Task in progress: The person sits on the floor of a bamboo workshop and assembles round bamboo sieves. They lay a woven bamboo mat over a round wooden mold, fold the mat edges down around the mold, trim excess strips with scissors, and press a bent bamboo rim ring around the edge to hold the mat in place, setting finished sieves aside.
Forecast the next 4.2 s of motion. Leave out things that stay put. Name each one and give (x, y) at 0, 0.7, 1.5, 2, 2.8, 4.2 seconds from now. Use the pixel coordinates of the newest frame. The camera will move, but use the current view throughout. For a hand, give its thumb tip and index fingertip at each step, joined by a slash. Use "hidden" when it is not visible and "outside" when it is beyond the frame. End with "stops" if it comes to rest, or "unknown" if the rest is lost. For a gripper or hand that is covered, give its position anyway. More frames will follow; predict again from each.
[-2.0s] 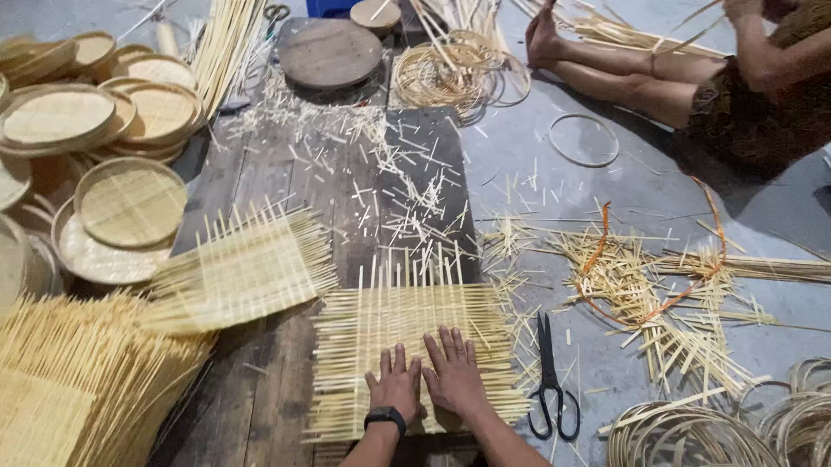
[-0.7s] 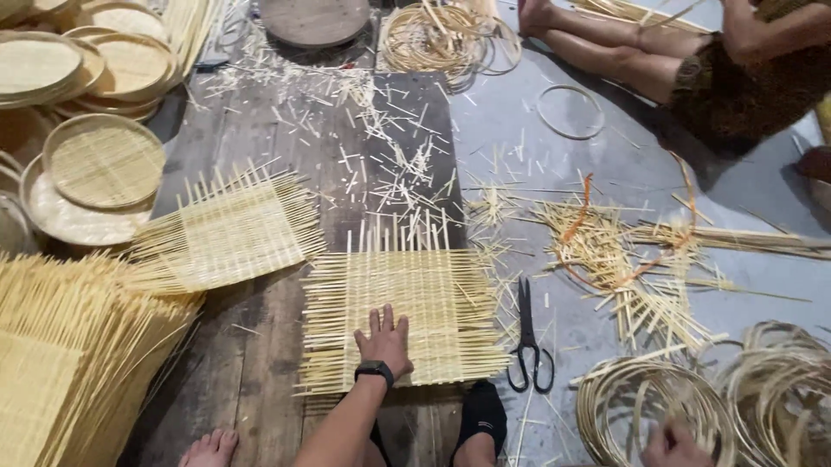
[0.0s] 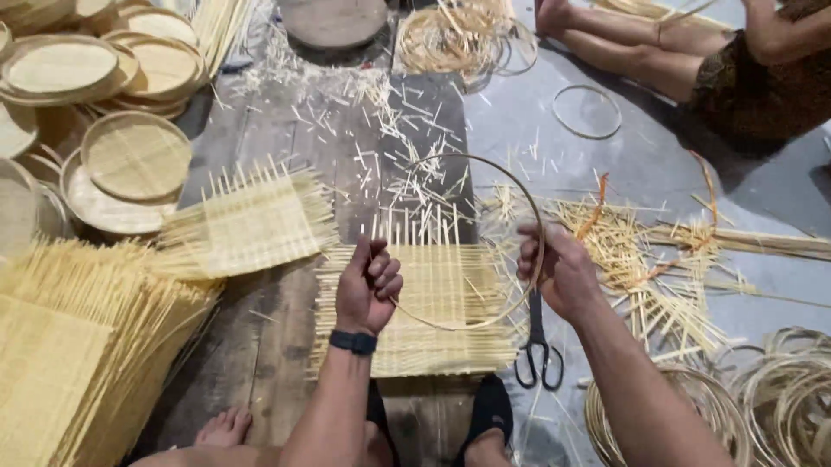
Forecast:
woven bamboo mat: (418, 305) (418, 305) (418, 305) (418, 305) (418, 305) (416, 255)
bamboo rim ring: (462, 241) (436, 245) (441, 259) (400, 319) (403, 325) (424, 318)
left hand: (357, 237)/(380, 242) (341, 256)/(366, 272) (351, 267)/(363, 296) (341, 302)/(339, 303) (345, 323)/(342, 320) (415, 266)/(415, 266)
right hand: (550, 220)/(526, 228) (525, 234)/(502, 249) (530, 247)/(503, 259) (454, 305)/(457, 297) (458, 315)/(463, 310) (392, 373)/(395, 329)

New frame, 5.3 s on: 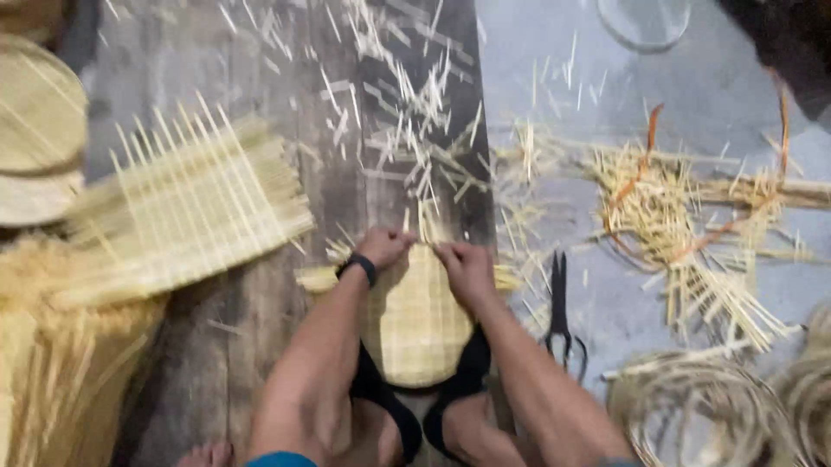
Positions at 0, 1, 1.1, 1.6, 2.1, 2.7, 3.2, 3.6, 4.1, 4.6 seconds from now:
woven bamboo mat: (418, 311) (415, 324) (409, 309) (398, 311) (439, 260) (419, 297) (442, 288) stops
bamboo rim ring: (419, 315) (416, 326) (409, 312) (403, 311) (438, 237) (428, 296) (444, 291) (445, 295) (444, 294) (437, 295)
round wooden mold: hidden hidden hidden hidden (448, 246) (427, 293) (441, 285) (445, 294) (444, 294) (437, 295)
black scissors: (560, 324) (560, 324) (560, 324) (560, 324) (560, 324) (560, 324) (560, 324) (560, 324) (559, 336) (506, 278)
left hand: (415, 236)/(405, 249) (409, 249)/(399, 250) (391, 240)/(383, 235) (351, 250)/(353, 257) (421, 253)/(398, 255) (418, 284)/(380, 263) (385, 306)/(366, 276) (439, 309)/(466, 276) (494, 313)/(453, 260) (485, 302)/(444, 261)
right hand: (450, 251)/(454, 255) (423, 243)/(423, 233) (393, 243)/(394, 235) (366, 244)/(382, 241) (595, 330)/(601, 335) (427, 310)/(416, 262) (427, 320)/(424, 271) (556, 322)/(565, 314) (553, 368)/(560, 361) (529, 314)/(546, 301)

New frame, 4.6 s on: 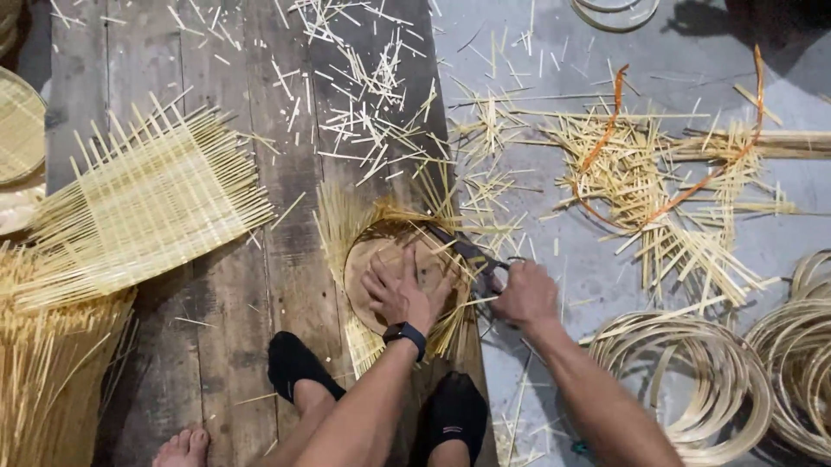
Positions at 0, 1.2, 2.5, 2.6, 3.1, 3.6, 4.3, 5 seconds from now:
woven bamboo mat: (396, 275) (408, 282) (405, 289) (402, 290) (403, 298) (403, 292) (398, 287) (398, 295)
bamboo rim ring: (404, 279) (421, 289) (412, 301) (406, 297) (403, 305) (402, 299) stops
round wooden mold: (404, 279) (421, 286) (410, 300) (406, 296) (404, 303) (401, 299) stops
black scissors: (478, 257) (477, 245) (459, 250) (458, 250) (478, 262) (496, 270) (474, 257) (479, 260)
left hand: (451, 281)/(409, 245) (441, 328)/(442, 278) (421, 326)/(418, 263) (416, 323)/(418, 266) (397, 307)/(416, 264) (415, 320)/(419, 266) (437, 314)/(398, 257) (422, 327)/(416, 265)
right hand: (501, 290)/(518, 277) (500, 262)/(517, 248) (495, 268)/(508, 248) (502, 267)/(510, 258) (507, 272)/(517, 261) (510, 276)/(523, 270) (476, 275)/(498, 253) (516, 286)/(518, 270)

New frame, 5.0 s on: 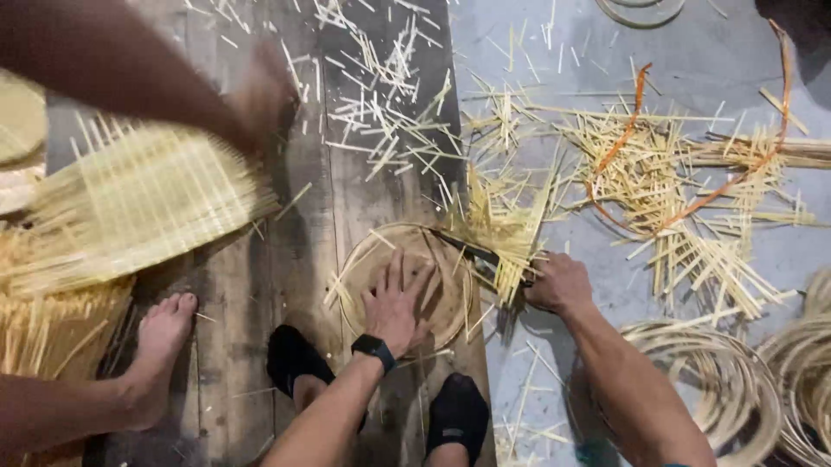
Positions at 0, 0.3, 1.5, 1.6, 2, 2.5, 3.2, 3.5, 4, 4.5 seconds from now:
woven bamboo mat: (408, 288) (412, 292) (449, 307) (455, 309) (459, 315) (425, 322) (434, 313) (421, 301) (402, 333) (374, 320)
bamboo rim ring: (408, 288) (412, 292) (448, 308) (453, 310) (457, 316) (424, 322) (434, 312) (421, 301) (403, 330) (375, 319)
round wooden mold: (408, 288) (412, 291) (418, 324) (420, 326) (424, 319) (421, 316) (435, 293) (424, 287) (413, 298) (400, 305)
black scissors: (491, 257) (474, 250) (552, 255) stops
left hand: (430, 321)/(427, 259) (417, 331)/(439, 269) (462, 269)/(453, 263) (461, 267)/(448, 261) (410, 254)/(403, 250) (375, 272)/(367, 271) (380, 317)/(386, 316) (401, 338)/(412, 337) (361, 298)/(365, 295) (328, 294)/(353, 290)
right hand: (526, 284)/(529, 269) (504, 268)/(505, 256) (473, 309)/(478, 309) (474, 308)/(480, 310) (480, 307)/(497, 295) (478, 312)/(484, 303) (485, 325)/(478, 324) (471, 331)/(465, 326) (387, 336)/(425, 262) (380, 341)/(382, 286)

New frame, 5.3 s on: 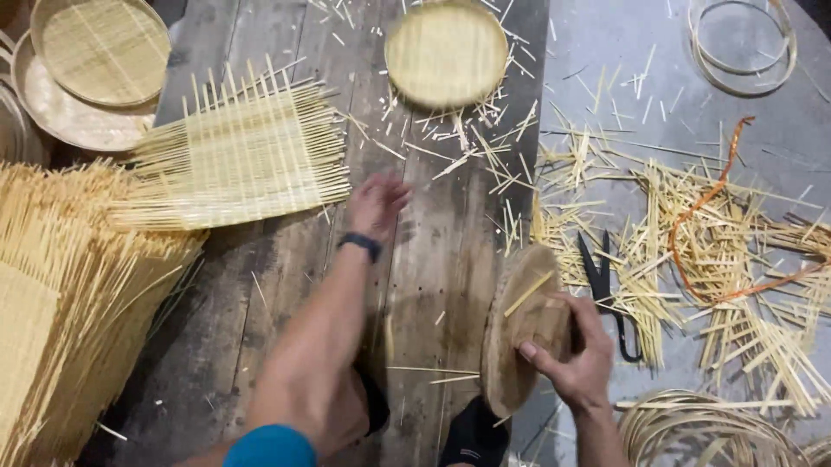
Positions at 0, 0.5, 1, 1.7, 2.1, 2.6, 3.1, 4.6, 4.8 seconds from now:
woven bamboo mat: (244, 156) (246, 129) (430, 238) (438, 282) (435, 283) (439, 279) (434, 279) (450, 286) (441, 279)
bamboo rim ring: hidden hidden hidden hidden hidden hidden hidden outside (731, 381)
round wooden mold: (525, 331) (465, 307) hidden hidden hidden hidden hidden hidden hidden
left hand: (379, 177)/(381, 182) (238, 162)/(248, 162) (414, 311)/(412, 308) (406, 295)/(388, 277) (406, 294)/(375, 265) (407, 290)/(379, 262) (412, 292)/(407, 267) (433, 298)/(438, 289) (467, 285)/(475, 277)
right hand: (526, 343)/(549, 295) (545, 302)/(508, 292) (554, 301)/(536, 290) (513, 303)/(514, 289) (510, 299)/(515, 289) (510, 295)/(512, 284) (539, 298)/(550, 292) (795, 457)/(784, 454) (776, 396)/(727, 401)

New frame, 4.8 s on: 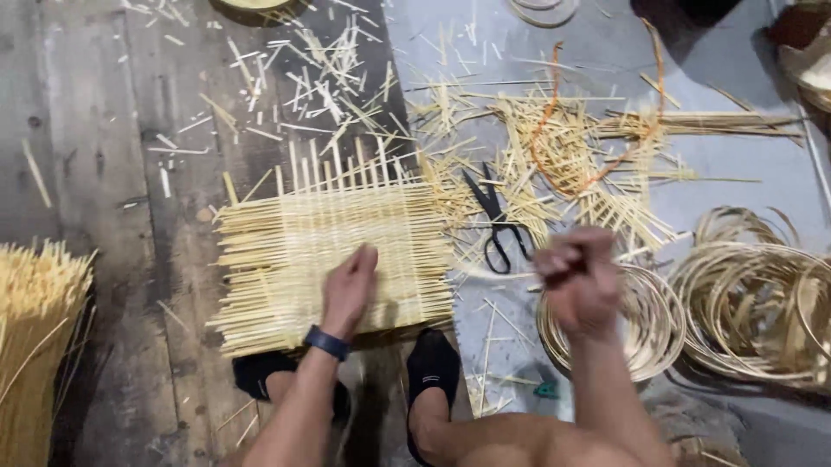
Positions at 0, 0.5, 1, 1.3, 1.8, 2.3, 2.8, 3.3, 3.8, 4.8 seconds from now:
woven bamboo mat: (340, 259) (340, 259) (340, 259) (340, 259) (340, 259) (340, 259) (340, 259) (344, 227) (349, 226) (348, 246)
bamboo rim ring: (571, 240) (359, 199) (334, 224) (341, 253) (341, 258) (344, 259) (348, 265) (350, 235) (353, 232) (350, 250)
left hand: (359, 251)/(366, 243) (255, 217)/(281, 220) (235, 236)/(249, 237) (273, 260)/(267, 258) (277, 269)/(268, 267) (281, 271)/(271, 270) (285, 273)/(277, 272) (334, 180)/(334, 182) (334, 177)/(333, 177) (338, 182)/(329, 195)
right hand: (600, 238)/(574, 257) (452, 156)/(431, 165) (410, 190)/(405, 189) (399, 230)/(404, 223) (403, 234)/(406, 230) (403, 235)/(410, 230) (405, 246)/(412, 238) (329, 316)/(321, 271) (334, 306)/(322, 270) (354, 177)/(359, 183)

